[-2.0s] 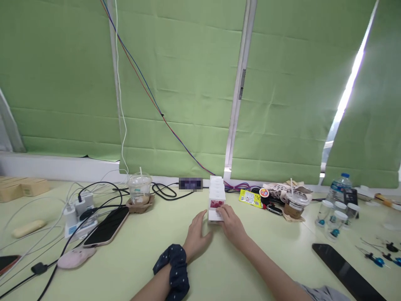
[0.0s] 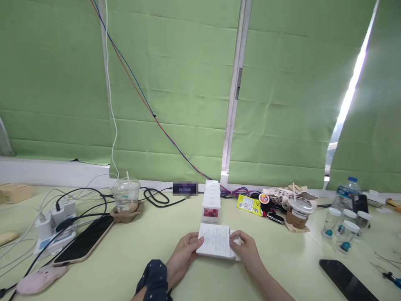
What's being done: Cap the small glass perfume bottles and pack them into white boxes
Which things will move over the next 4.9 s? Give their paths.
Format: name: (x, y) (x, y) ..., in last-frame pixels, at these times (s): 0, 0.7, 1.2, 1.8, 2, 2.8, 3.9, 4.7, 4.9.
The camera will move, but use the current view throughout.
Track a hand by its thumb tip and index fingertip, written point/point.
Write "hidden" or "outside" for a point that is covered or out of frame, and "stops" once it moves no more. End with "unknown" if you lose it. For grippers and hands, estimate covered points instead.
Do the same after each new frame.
white perfume carton with green picture: (215, 242) (216, 242) (211, 237) (211, 236) (210, 233) (171, 215) stops
white cardboard insert: hidden hidden hidden hidden hidden (224, 240) (212, 246) (202, 238) (196, 229)
left hand: (205, 238)/(206, 236) (206, 243)/(203, 240) (200, 230)/(202, 227) (194, 224)/(194, 219) (194, 220)/(193, 215) (161, 212)/(159, 210) (206, 237)/(205, 236) (193, 229)/(192, 226) (189, 226)/(189, 222)
right hand: (228, 242)/(232, 241) (229, 241)/(230, 242) (231, 235)/(227, 237) (229, 233)/(223, 238) (228, 233)/(222, 235) (230, 232)/(228, 239) (221, 254)/(220, 236) (224, 242)/(220, 234) (227, 242)/(229, 237)

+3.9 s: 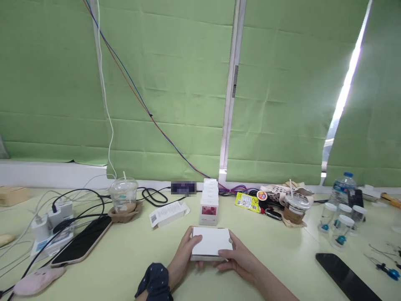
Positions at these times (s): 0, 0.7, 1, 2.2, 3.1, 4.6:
white cardboard insert: (211, 243) (200, 236) (194, 227) (258, 222) stops
pale green glass perfume bottle: hidden hidden (224, 249) (219, 244) (217, 245) (209, 261)
silver perfume cap: hidden hidden (234, 232) (236, 237) (229, 235) (224, 257)
left hand: (204, 235)/(203, 234) (191, 227)/(190, 224) (187, 224)/(187, 220) (228, 255)/(225, 239) (221, 250)/(210, 238) (208, 221)/(202, 213)
right hand: (219, 251)/(219, 233) (222, 239)/(218, 232) (225, 239)/(227, 235) (225, 229)/(232, 241) (226, 237)/(228, 235) (227, 226)/(222, 227)

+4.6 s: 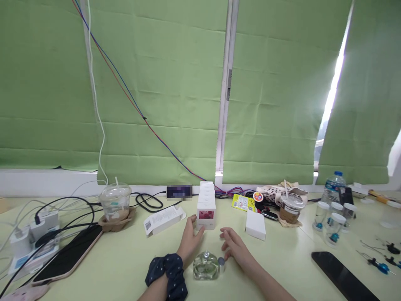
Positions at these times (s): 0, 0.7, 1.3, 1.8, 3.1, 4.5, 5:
white perfume carton with red picture: (206, 217) (215, 232) (216, 237) (215, 233) (218, 231) (212, 226) (176, 208)
white cardboard insert with dark edge: hidden hidden hidden hidden hidden (231, 243) (227, 232)
left hand: (204, 226)/(198, 218) (210, 240)/(210, 229) (215, 255)/(210, 224) (213, 241)/(207, 220) (208, 232)/(202, 228) (199, 217)/(199, 211) (162, 200)/(163, 202)
right hand: (224, 230)/(219, 232) (228, 227)/(224, 221) (230, 230)/(230, 226) (233, 239)/(231, 226) (229, 233)/(228, 229) (230, 232)/(230, 231) (231, 230)/(234, 227)

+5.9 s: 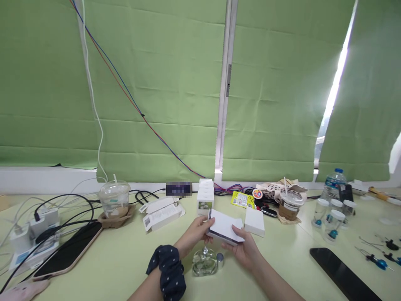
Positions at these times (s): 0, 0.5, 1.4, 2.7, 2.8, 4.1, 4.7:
white cardboard insert with dark edge: (226, 227) (222, 223) (232, 218) stops
pale green glass perfume bottle: (205, 263) (205, 263) (205, 263) (205, 263) (205, 263) (204, 268) (198, 282)
pink glass perfume bottle: hidden hidden (224, 232) (205, 236) (205, 236) (206, 250) (196, 262)
silver perfume cap: (220, 258) (220, 258) (220, 258) (220, 258) (220, 258) hidden (216, 282)
gold perfume cap: hidden hidden hidden (223, 246) (223, 246) hidden (215, 264)
left hand: (217, 218)/(215, 224) (207, 220)/(207, 223) (219, 230)/(221, 219) (207, 241)/(212, 238) (207, 241)/(212, 237) (199, 237)/(202, 250) (196, 217)/(193, 216)
right hand: (230, 225)/(228, 223) (233, 219)/(230, 222) (228, 223)/(229, 230) (218, 237)/(222, 238) (218, 237)/(221, 237) (213, 283)/(209, 251) (210, 278)/(206, 249)

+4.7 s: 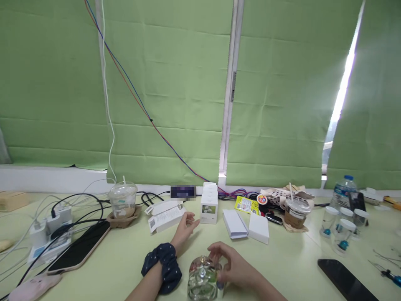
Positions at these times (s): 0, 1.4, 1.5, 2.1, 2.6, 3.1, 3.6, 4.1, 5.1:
white perfume carton with green picture: (209, 212) (218, 232) (218, 234) (215, 232) (215, 234) (218, 231) (219, 233) (217, 230) (211, 227)
left hand: (201, 220)/(198, 219) (214, 242)/(214, 226) (214, 245)/(215, 226) (208, 242)/(212, 217) (209, 224)/(209, 224) (211, 226)/(210, 227) (212, 229)/(209, 227) (213, 224)/(211, 221) (206, 212)/(205, 210)
right hand: (214, 282)/(210, 252) (232, 226)/(230, 220) (231, 227)/(229, 222) (230, 236)/(229, 226) (230, 236)/(237, 240) (236, 232)/(233, 235) (232, 232)/(230, 233) (233, 233)/(233, 232) (228, 231)/(225, 232)

